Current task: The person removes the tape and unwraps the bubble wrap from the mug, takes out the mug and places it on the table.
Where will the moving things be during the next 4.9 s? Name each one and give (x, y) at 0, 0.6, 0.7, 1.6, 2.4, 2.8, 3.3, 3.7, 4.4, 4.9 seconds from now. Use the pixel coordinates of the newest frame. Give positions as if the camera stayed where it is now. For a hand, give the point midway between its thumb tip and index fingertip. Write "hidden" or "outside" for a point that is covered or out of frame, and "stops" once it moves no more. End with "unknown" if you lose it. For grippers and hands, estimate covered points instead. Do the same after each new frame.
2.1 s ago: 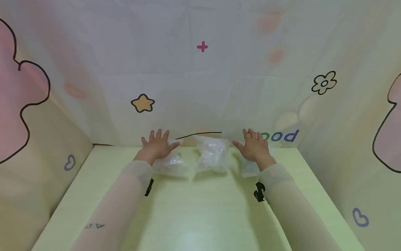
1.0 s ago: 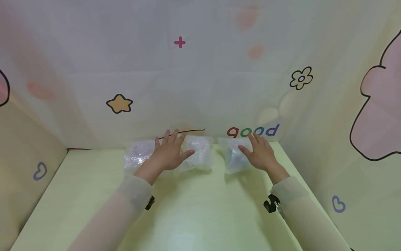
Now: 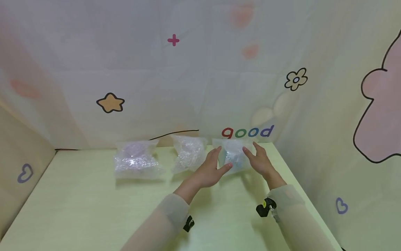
light blue mug: (234, 158) (232, 160) (232, 160) (233, 164) (236, 173) (234, 181) (227, 192) (217, 203) (197, 215) (181, 219)
clear bubble wrap sheet: (233, 155) (231, 156) (231, 156) (232, 161) (235, 171) (233, 180) (227, 193) (218, 206) (197, 220) (182, 224)
left hand: (226, 153) (224, 155) (224, 155) (226, 153) (227, 161) (225, 168) (215, 176) (202, 182) (184, 194) (169, 200)
right hand: (248, 143) (245, 145) (244, 146) (241, 152) (245, 159) (245, 166) (240, 177) (231, 187) (212, 200) (196, 204)

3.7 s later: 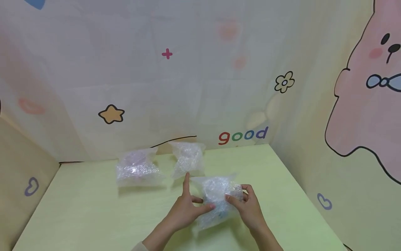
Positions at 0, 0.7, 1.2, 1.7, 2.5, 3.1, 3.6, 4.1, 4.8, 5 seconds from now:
light blue mug: (217, 199) (197, 211) (183, 216) (179, 217) (179, 214) (179, 212) (180, 211) (179, 209) (175, 212) (175, 212)
clear bubble wrap sheet: (217, 199) (197, 213) (184, 217) (179, 219) (180, 217) (180, 215) (182, 215) (182, 213) stops
left hand: (202, 184) (186, 197) (172, 204) (168, 205) (169, 201) (171, 203) (169, 204) stops
right hand: (230, 187) (212, 201) (198, 206) (195, 205) (194, 203) (195, 200) (196, 198) (197, 192) (190, 189) (191, 188)

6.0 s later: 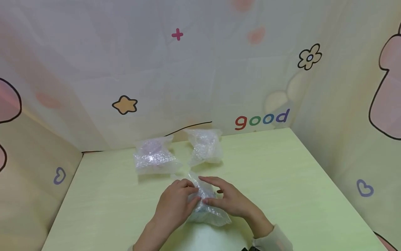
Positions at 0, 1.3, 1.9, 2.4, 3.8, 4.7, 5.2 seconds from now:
clear bubble wrap sheet: (202, 204) (204, 205) (205, 204) (205, 205) (204, 204) (185, 204) (181, 204)
left hand: (201, 190) (199, 186) (200, 184) (199, 185) (198, 185) (158, 180) (147, 185)

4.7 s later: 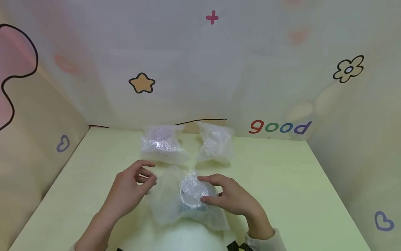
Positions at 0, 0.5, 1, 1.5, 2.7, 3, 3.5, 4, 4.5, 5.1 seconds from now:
left hand: (162, 170) (150, 173) (142, 181) (140, 189) (157, 195) (157, 199) stops

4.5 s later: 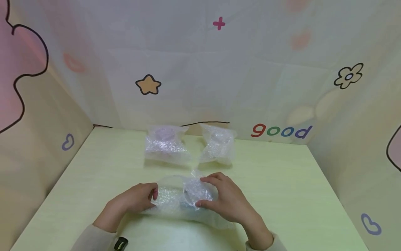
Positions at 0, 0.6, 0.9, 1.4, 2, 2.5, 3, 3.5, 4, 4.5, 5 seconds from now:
clear bubble wrap sheet: (187, 202) (189, 202) (191, 202) (194, 202) stops
right hand: (201, 187) (209, 180) (217, 178) (231, 176) (245, 181) (255, 184) (262, 179) (258, 179) (235, 192) (235, 197) (237, 199)

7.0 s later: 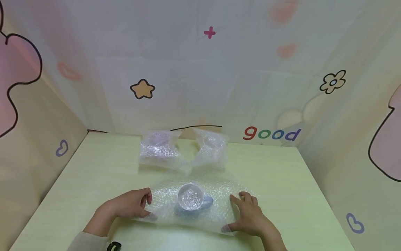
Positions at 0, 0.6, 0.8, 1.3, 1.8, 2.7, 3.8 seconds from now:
clear bubble wrap sheet: (191, 205) (191, 206) (190, 211) stops
left hand: (156, 204) (156, 205) (158, 207) (158, 208) (156, 210) (157, 213) (177, 225)
right hand: (227, 206) (227, 207) (227, 208) (227, 208) (227, 208) (226, 199) (216, 187)

